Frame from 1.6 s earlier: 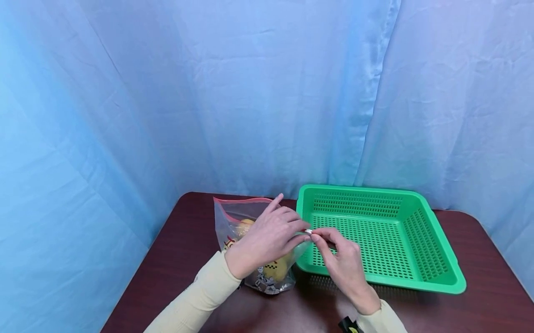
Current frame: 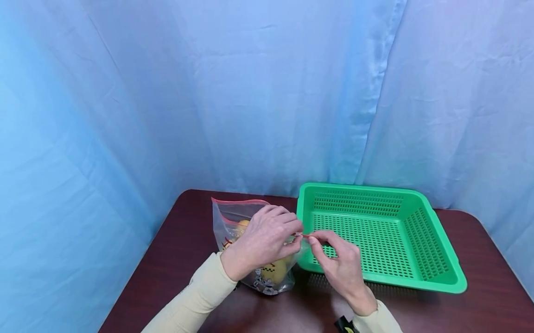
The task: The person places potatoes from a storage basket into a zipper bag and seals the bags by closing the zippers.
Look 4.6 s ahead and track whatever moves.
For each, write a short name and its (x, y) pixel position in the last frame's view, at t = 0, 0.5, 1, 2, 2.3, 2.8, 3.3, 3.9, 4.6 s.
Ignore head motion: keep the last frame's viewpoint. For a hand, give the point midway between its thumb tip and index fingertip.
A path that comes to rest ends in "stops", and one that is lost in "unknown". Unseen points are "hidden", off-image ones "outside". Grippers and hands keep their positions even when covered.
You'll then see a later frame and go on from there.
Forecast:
left hand: (303, 233) (299, 233) (293, 232) (292, 235) (289, 234) (282, 232) (276, 230) (269, 229) (261, 228)

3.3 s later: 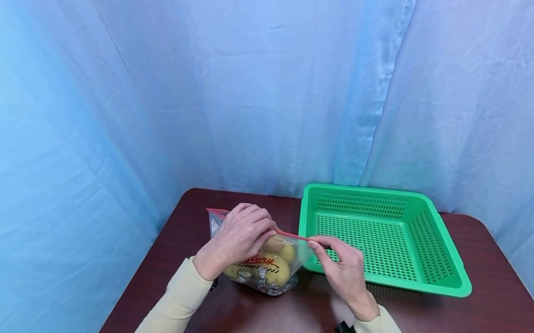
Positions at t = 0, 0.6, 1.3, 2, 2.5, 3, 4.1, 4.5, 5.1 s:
left hand: (280, 230) (274, 229) (265, 227) (255, 226) (251, 225) (246, 225) (233, 223) (227, 223) (219, 225)

